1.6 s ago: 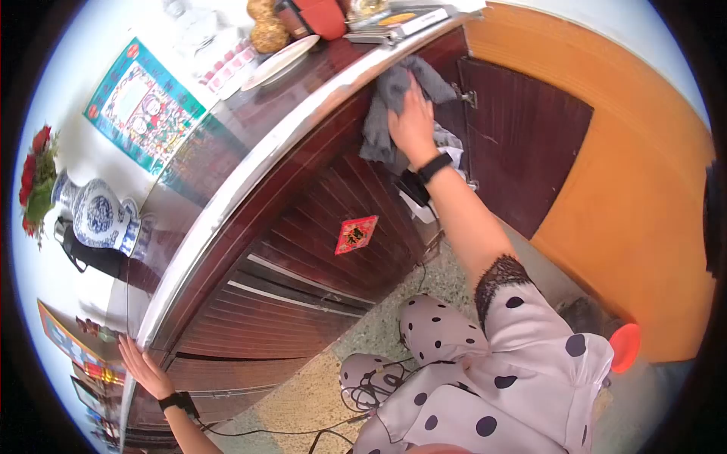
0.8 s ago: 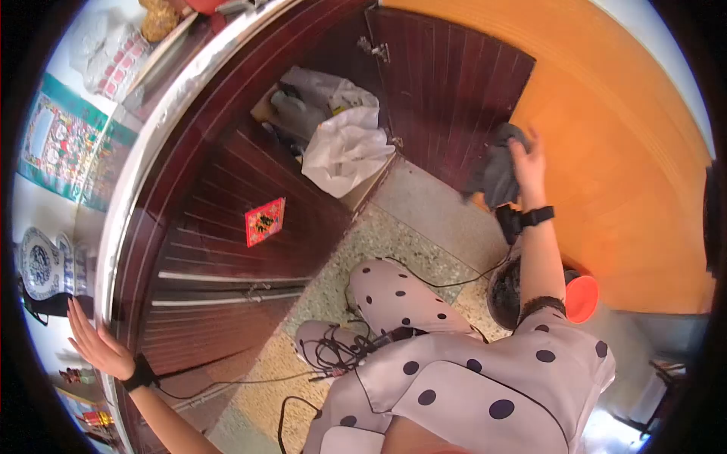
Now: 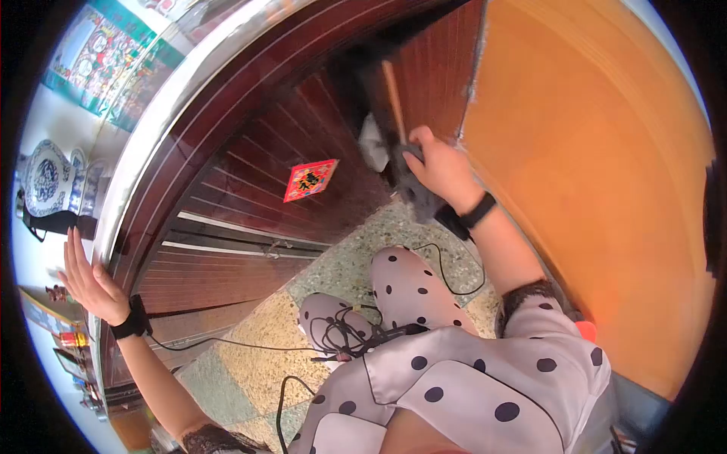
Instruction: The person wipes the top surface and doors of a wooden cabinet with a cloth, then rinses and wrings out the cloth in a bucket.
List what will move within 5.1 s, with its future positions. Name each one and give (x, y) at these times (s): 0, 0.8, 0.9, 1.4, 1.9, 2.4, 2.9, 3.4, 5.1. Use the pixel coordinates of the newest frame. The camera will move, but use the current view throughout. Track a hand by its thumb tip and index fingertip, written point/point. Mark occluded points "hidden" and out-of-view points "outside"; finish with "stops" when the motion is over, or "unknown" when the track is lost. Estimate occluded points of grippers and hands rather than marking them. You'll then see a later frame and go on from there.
gray cleaning cloth: (420, 191) (388, 185) (429, 134) (445, 110) (507, 213) (503, 197) (432, 173) (378, 158) hidden
dark red wooden cabinet door: (432, 89) (399, 83) (402, 84) (420, 91) (493, 116) (512, 95) (423, 80) (396, 66) hidden
white plastic bag: (373, 142) (373, 142) (373, 142) (373, 142) (413, 128) (405, 105) hidden hidden hidden
left hand: (93, 266)/(73, 229) (94, 265)/(77, 232) (93, 265)/(77, 232) (98, 261)/(78, 245) (423, 169)/(402, 153) (386, 74)/(357, 68) (338, 142)/(343, 133) (241, 251)/(250, 231) outside
right hand: (411, 157)/(422, 141) (356, 141)/(360, 125) (361, 134)/(358, 123) (379, 124)/(363, 111) (496, 173)/(505, 166) (502, 174)/(502, 168) (383, 134)/(367, 115) (366, 131)/(372, 114) (185, 385)/(183, 373)

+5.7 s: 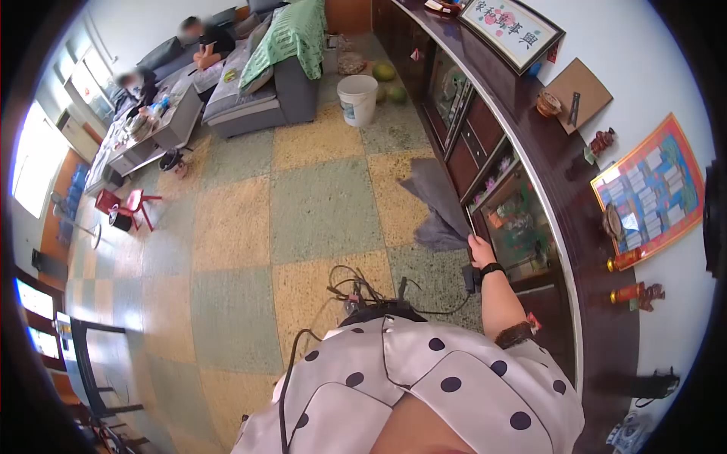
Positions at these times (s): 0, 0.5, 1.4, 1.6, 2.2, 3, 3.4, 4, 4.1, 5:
gray cleaning cloth: (437, 207) (406, 130) (370, 59) (363, 55) (361, 85) (358, 112) (355, 89) (353, 93) (355, 97) (354, 80)
left hand: (291, 369)/(291, 370) (278, 192)/(282, 195) (283, 92)/(285, 96) (295, 73)/(295, 77) (345, 72)/(347, 76) (348, 90)/(350, 94) (349, 95)/(348, 104) (351, 91)/(355, 94) (349, 91)/(354, 94) (350, 84)/(347, 93)
right hand: (470, 235)/(468, 236) (465, 265)/(469, 270) (376, 50)/(378, 56) (367, 47)/(368, 53) (362, 86)/(362, 88) (361, 111)/(360, 112) (359, 89)/(355, 88) (354, 90)/(357, 94) (358, 97)/(361, 102) (358, 71)/(353, 72)

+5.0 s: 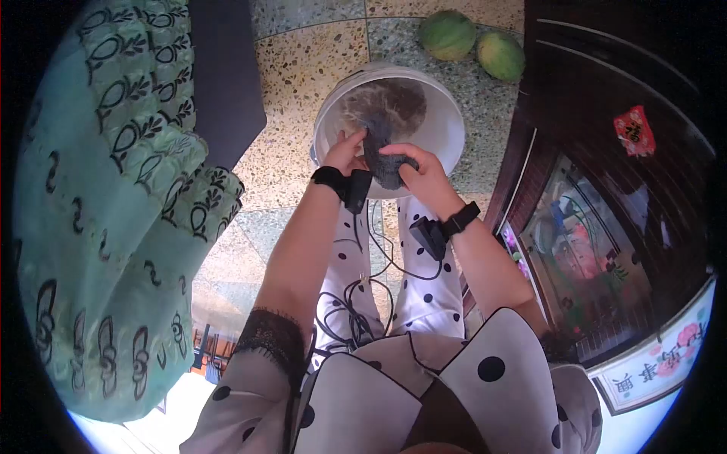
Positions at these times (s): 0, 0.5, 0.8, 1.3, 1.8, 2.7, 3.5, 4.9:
gray cleaning cloth: (383, 153) (381, 158) (387, 144) (380, 115) (383, 137) (393, 195) (386, 243) (391, 243)
left hand: (362, 128)/(349, 132) (376, 145)/(385, 141) (368, 137)/(380, 140) (341, 143)/(337, 140) (355, 141)/(348, 144) (377, 179)/(386, 166) (349, 198)/(381, 203) (392, 226)/(385, 212)
right hand: (404, 170)/(382, 152) (390, 136)/(394, 141) (396, 126)/(400, 137) (404, 107)/(411, 92) (397, 154)/(381, 138) (392, 154)/(399, 152) (393, 254)/(391, 237) (404, 209)/(385, 215)

